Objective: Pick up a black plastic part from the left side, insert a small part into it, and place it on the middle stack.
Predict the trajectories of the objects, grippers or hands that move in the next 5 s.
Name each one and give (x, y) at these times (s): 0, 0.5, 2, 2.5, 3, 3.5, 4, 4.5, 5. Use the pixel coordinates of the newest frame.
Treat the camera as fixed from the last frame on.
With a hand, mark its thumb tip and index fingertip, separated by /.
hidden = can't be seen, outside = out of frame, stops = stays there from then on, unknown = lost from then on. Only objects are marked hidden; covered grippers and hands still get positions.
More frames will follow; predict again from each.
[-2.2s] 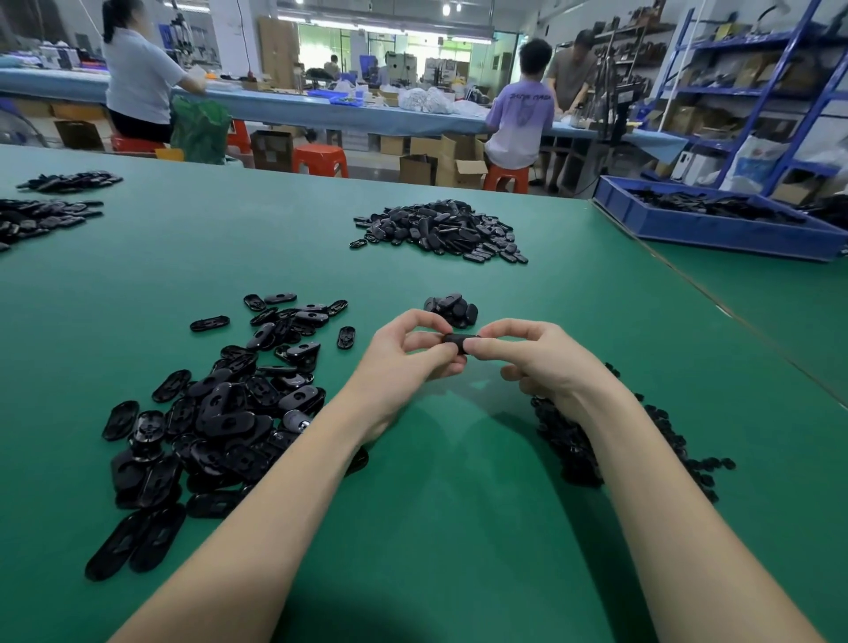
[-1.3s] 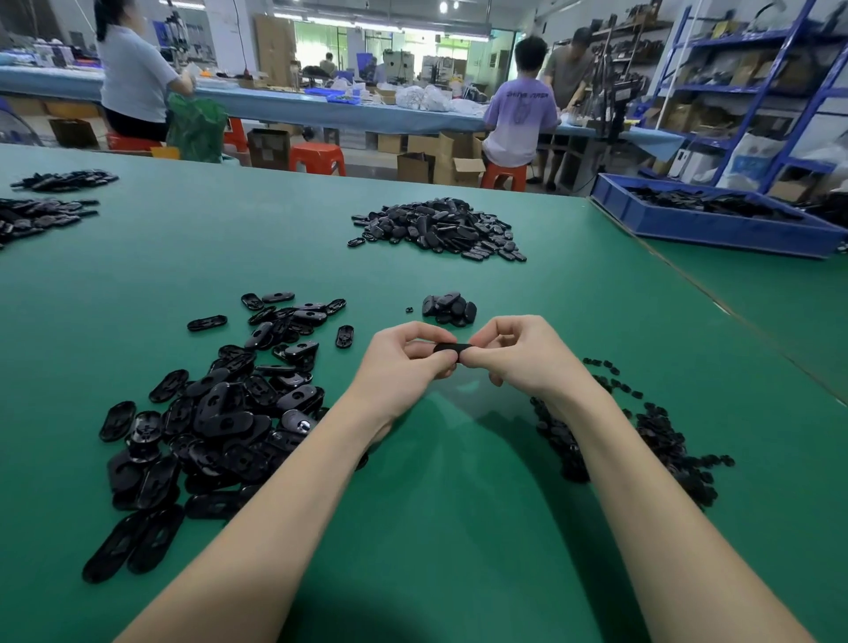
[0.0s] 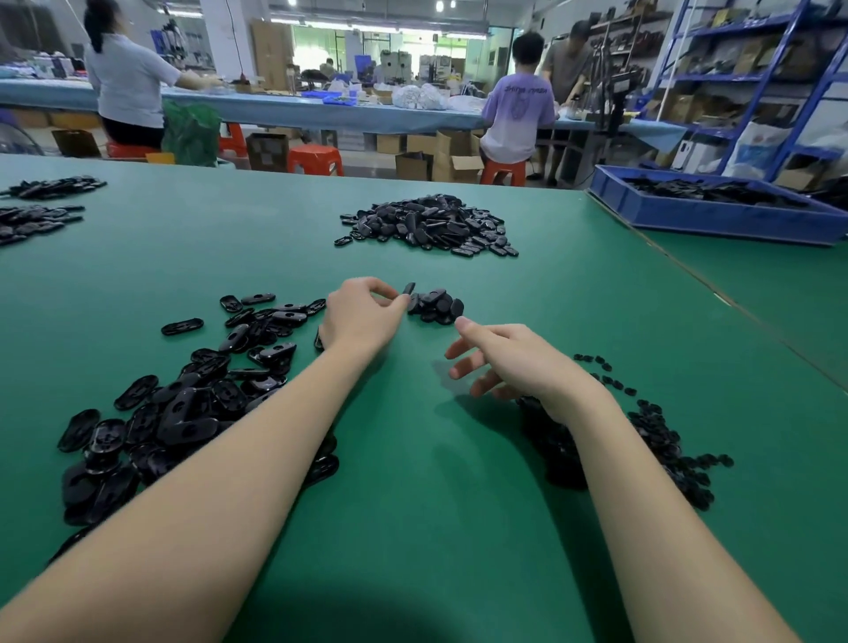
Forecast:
black oval plastic shell: (319, 342) (319, 342) (389, 338) (435, 352) (434, 361) (422, 351) (422, 346) (422, 339) (426, 339)
small black plastic insert: hidden hidden hidden hidden hidden (480, 333) (445, 336) (437, 343) (438, 342)
left hand: (408, 291)/(399, 298) (415, 293)/(402, 298) (372, 333)/(386, 327) (424, 369)/(428, 352) (428, 371)/(428, 357) (414, 372)/(431, 344) (426, 348)/(422, 330) (422, 334)/(420, 321) (422, 342)/(414, 333)
right hand: (458, 313)/(449, 355) (449, 329)/(444, 368) (423, 358)/(426, 361) (452, 341)/(451, 343) (525, 361)/(517, 354) (479, 330)/(478, 333) (446, 337)/(448, 331) (438, 338)/(444, 336) (442, 340)/(445, 341)

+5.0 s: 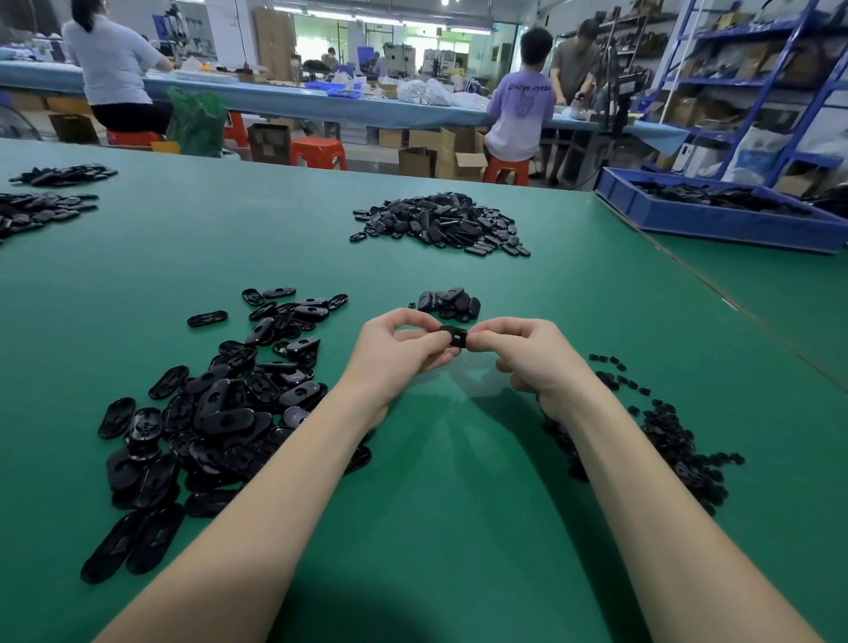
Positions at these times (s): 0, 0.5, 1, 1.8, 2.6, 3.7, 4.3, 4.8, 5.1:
black oval plastic shell: (454, 337) (455, 334) (457, 333) (450, 338) (455, 342) (433, 304) hidden hidden hidden
black oval plastic shell: (347, 440) (347, 440) (347, 440) (347, 440) (347, 440) (347, 440) (347, 440) (406, 382) (456, 370)
left hand: (447, 339)/(440, 330) (452, 339)/(443, 332) (454, 338)/(445, 333) (451, 351)/(447, 337) (452, 351)/(455, 338) (430, 271)/(435, 299) (397, 315)/(396, 334) (404, 313)/(412, 338) (453, 361)/(459, 355)
right hand: (466, 337)/(470, 339) (469, 332)/(469, 336) (463, 330)/(465, 332) (456, 342)/(465, 343) (467, 341)/(472, 336) (480, 328)/(476, 337) (363, 433)/(345, 422) (428, 389)/(413, 376) (473, 363)/(458, 354)

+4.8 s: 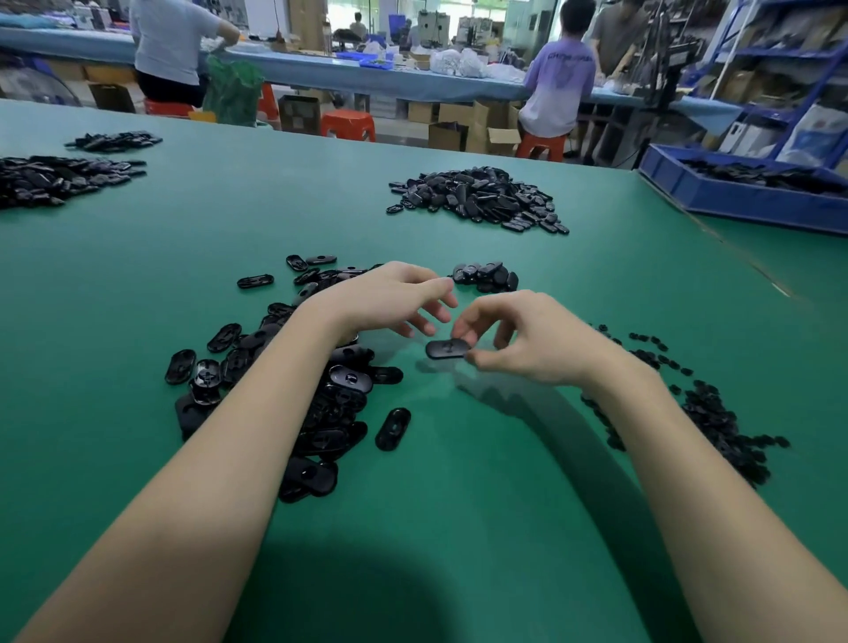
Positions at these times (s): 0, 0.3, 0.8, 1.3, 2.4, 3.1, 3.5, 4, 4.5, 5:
black oval plastic shell: (448, 349) (497, 339) (511, 339) (509, 339) (506, 317) (503, 308) (507, 303) (501, 307) (497, 315) (498, 317)
small black plastic insert: hidden hidden hidden (566, 349) (518, 303) (509, 309) hidden hidden hidden hidden
left hand: (448, 282)/(454, 306) (495, 330)/(501, 325) (505, 336)/(507, 325) (505, 332)/(500, 322) (492, 315)/(495, 306) (503, 314)/(498, 299) (506, 312)/(501, 296) (498, 315)/(501, 298) (499, 325)/(497, 314) (499, 329)/(495, 317)
right hand: (471, 356)/(457, 342) (516, 332)/(502, 323) (581, 341)/(575, 343) (571, 340)/(573, 340) (526, 302)/(518, 303) (510, 311)/(513, 309) (515, 305)/(521, 299) (505, 308)/(511, 308) (504, 322)/(514, 322) (505, 323)/(515, 322)

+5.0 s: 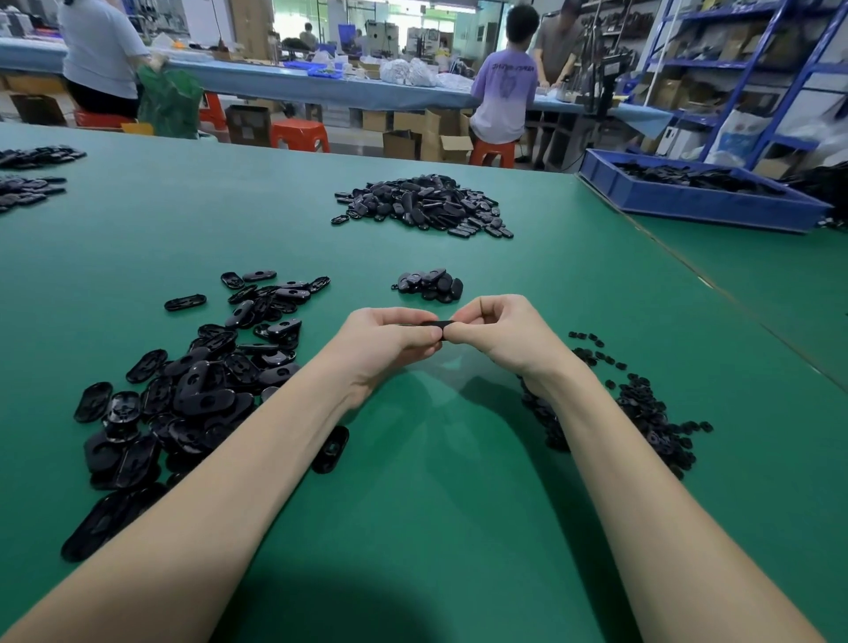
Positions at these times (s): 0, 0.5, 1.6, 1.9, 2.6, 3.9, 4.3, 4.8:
black oval plastic shell: (439, 325) (437, 323) (417, 283) hidden hidden hidden hidden hidden
black oval plastic shell: hidden hidden (324, 394) (324, 394) (392, 354) (434, 332) (439, 322) (444, 315)
small black plastic insert: hidden hidden hidden hidden hidden (508, 335) (463, 320) (463, 306)
left hand: (438, 338)/(435, 325) (432, 332)/(438, 319) (412, 263)/(412, 287) (404, 295)/(402, 321) (402, 294)/(410, 323) (427, 338)/(432, 321) (438, 331)/(438, 305) (430, 332)/(437, 313)
right hand: (445, 331)/(454, 330) (446, 322)/(451, 319) (444, 327)/(445, 334) (391, 364)/(393, 367) (401, 354)/(405, 361) (520, 337)/(506, 339) (464, 329)/(466, 321) (467, 310)/(464, 307)

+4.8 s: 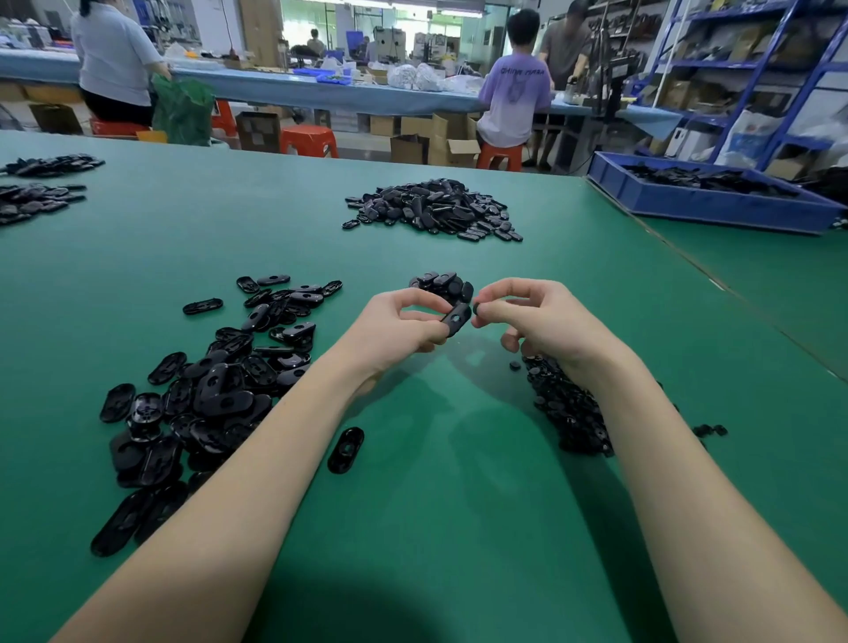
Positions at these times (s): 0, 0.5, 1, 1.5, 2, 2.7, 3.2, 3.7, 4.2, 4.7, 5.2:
black oval plastic shell: (456, 318) (460, 323) (461, 322) (464, 324) (461, 321) (452, 329) (451, 320) (471, 295) stops
black oval plastic shell: (346, 449) (346, 449) (346, 449) (346, 449) (346, 449) (346, 449) (346, 449) (346, 449) (346, 449) (345, 445) (472, 332)
left hand: (442, 335)/(450, 316) (447, 315)/(464, 314) (450, 315)/(465, 314) (453, 318)/(466, 315) (455, 336)/(464, 320) (452, 340)/(453, 329) (450, 319)/(437, 313) (443, 311)/(444, 319) (421, 305)/(426, 322) (424, 308)/(428, 327) (459, 333)/(466, 320)
right hand: (480, 313)/(476, 310) (472, 318)/(473, 316) (469, 325)/(476, 327) (466, 324)/(478, 321) (464, 328)/(470, 324) (458, 336)/(471, 334) (456, 330)/(459, 319) (479, 289)/(491, 296) (442, 350)/(440, 359) (362, 437)/(348, 424) (485, 324)/(491, 348)

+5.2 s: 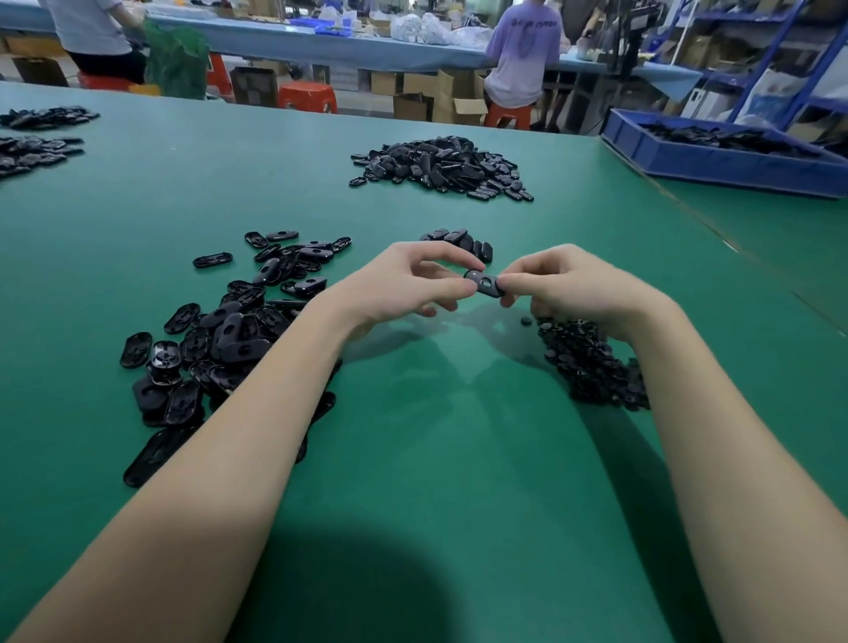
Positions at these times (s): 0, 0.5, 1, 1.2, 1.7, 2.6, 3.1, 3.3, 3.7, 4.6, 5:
black oval plastic shell: (485, 284) (478, 284) (475, 278) (473, 275) (472, 275) (468, 277) (478, 277) (474, 284) (470, 283) stops
small black plastic insert: (526, 321) (524, 320) (494, 273) (488, 275) (484, 277) hidden hidden hidden hidden hidden hidden
left hand: (472, 286)/(478, 273) (474, 292)/(473, 276) (474, 287)/(471, 269) (475, 285)/(470, 267) (476, 284)/(469, 266) (474, 285)/(472, 267) (475, 284)/(477, 272) (465, 290)/(467, 280) (468, 293)/(468, 285) (466, 300)/(467, 293) (465, 291)/(465, 286)
right hand: (497, 277)/(503, 302) (526, 320)/(524, 316) (497, 280)/(496, 275) (490, 278)/(494, 274) (489, 281)/(490, 280) (477, 280)/(482, 278) (479, 280)/(497, 281) (474, 286)/(486, 286) (479, 288)/(486, 287) (478, 294)/(486, 296) (473, 290)/(483, 289)

